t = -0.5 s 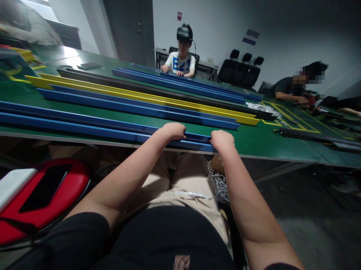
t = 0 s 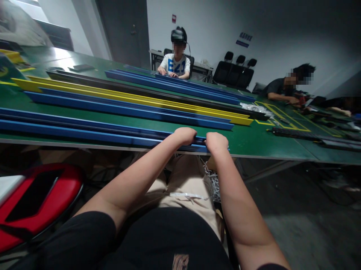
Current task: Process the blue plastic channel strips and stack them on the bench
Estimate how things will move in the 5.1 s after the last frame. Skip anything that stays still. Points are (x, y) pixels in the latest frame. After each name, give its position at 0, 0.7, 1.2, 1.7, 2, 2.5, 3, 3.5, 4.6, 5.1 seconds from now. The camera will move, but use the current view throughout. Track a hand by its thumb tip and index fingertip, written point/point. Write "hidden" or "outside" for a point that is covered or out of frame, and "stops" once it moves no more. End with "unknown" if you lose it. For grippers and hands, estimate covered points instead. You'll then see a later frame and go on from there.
long blue plastic channel strip: (104, 134) (96, 129) (95, 131) (95, 131) (94, 131) (95, 131) (97, 131) stops
thin white tape roll: (227, 146) (206, 138) (201, 137) (207, 140) (209, 140) (213, 139) stops
left hand: (196, 141)/(194, 139) (174, 137)/(173, 136) stops
right hand: (206, 141)/(209, 140) (188, 136)/(188, 135) (196, 138)/(199, 136) (203, 142)/(206, 138) (204, 141)/(206, 138) stops

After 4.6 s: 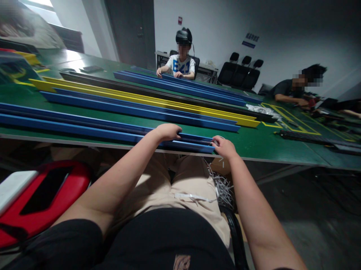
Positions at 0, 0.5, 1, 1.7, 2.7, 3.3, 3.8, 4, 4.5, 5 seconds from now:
left hand: (180, 138)/(179, 135) (180, 138)/(179, 135) (180, 138)/(179, 135) (180, 138)/(179, 135) (180, 138)/(179, 135) (180, 138)/(179, 135) (180, 139)/(181, 135) (183, 140)/(183, 135) (199, 143)/(198, 139) (208, 144)/(207, 142)
right hand: (212, 144)/(212, 141) (212, 143)/(212, 142) (212, 143)/(212, 143) (213, 141)/(213, 141) (216, 138)/(220, 129) (215, 138)/(218, 130) (216, 138)/(216, 135) stops

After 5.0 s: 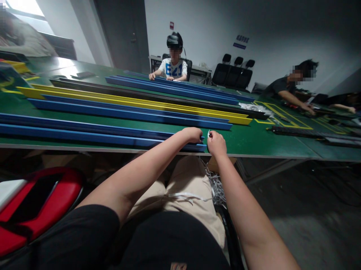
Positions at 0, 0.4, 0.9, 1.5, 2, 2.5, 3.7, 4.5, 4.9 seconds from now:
left hand: (201, 143)/(200, 141) (203, 143)/(202, 141) (203, 141)/(203, 142) (202, 143)/(202, 140) (202, 143)/(202, 140) (202, 142)/(203, 140) (202, 142)/(203, 140) (211, 141)/(206, 140) (203, 147)/(196, 137)

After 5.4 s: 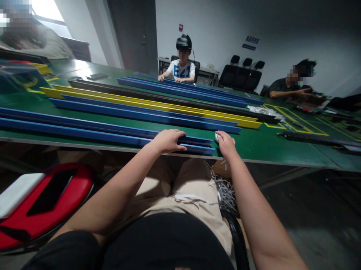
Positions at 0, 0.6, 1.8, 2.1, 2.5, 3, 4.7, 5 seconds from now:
long blue plastic channel strip: (107, 135) (101, 133) (99, 130) (101, 131) (99, 131) (95, 135) (122, 42) (153, 30)
left hand: (187, 150)/(186, 135) (194, 160)/(192, 159) (115, 130)/(133, 121) (114, 132)/(133, 123) (113, 133)/(132, 123) (114, 137)/(135, 124) (69, 2)/(82, 13) outside/(147, 15)
right hand: (218, 136)/(214, 133) (195, 150)/(200, 137) (197, 141)/(204, 134) (192, 132)/(199, 136) (197, 130)/(199, 138) (203, 136)/(203, 141) (195, 129)/(182, 133) (199, 129)/(185, 132)

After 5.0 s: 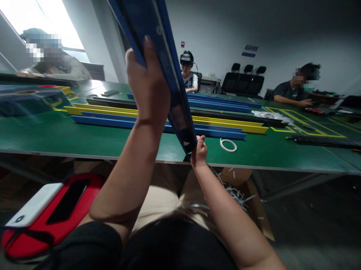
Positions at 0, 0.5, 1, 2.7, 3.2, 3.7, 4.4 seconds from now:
long blue plastic channel strip: (159, 60) (194, 56) (210, 57) (247, 108) (226, 146) (214, 154) (210, 152)
right hand: (203, 137)/(189, 141) (208, 139)/(195, 139) (210, 142)/(198, 142) unknown

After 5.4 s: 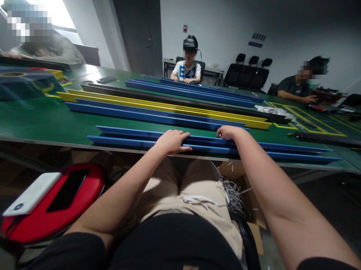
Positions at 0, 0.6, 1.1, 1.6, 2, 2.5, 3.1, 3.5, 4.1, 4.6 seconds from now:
long blue plastic channel strip: (213, 146) (215, 147) (228, 148) (261, 150) (280, 152) (288, 152) stops
thin white tape roll: (221, 134) (196, 130) (213, 133) (241, 136) (232, 134) (241, 130) (208, 136) (213, 138) (215, 137) (231, 130)
left hand: (191, 149)/(189, 136) (191, 148)/(188, 136) (195, 147)/(193, 135) (187, 147)/(182, 136) (206, 149)/(201, 137) (194, 146)/(194, 133) (199, 134)/(200, 130) (189, 130)/(188, 132) (183, 138)/(181, 140) (183, 137)/(181, 139)
right hand: (221, 139)/(217, 139) (196, 134)/(193, 135) (203, 137)/(203, 139) (233, 137)/(233, 142) (219, 136)/(219, 141) (235, 135)/(231, 134) (207, 144)/(203, 135) (209, 132)/(207, 131) (209, 138)/(212, 139) (208, 141)/(215, 139)

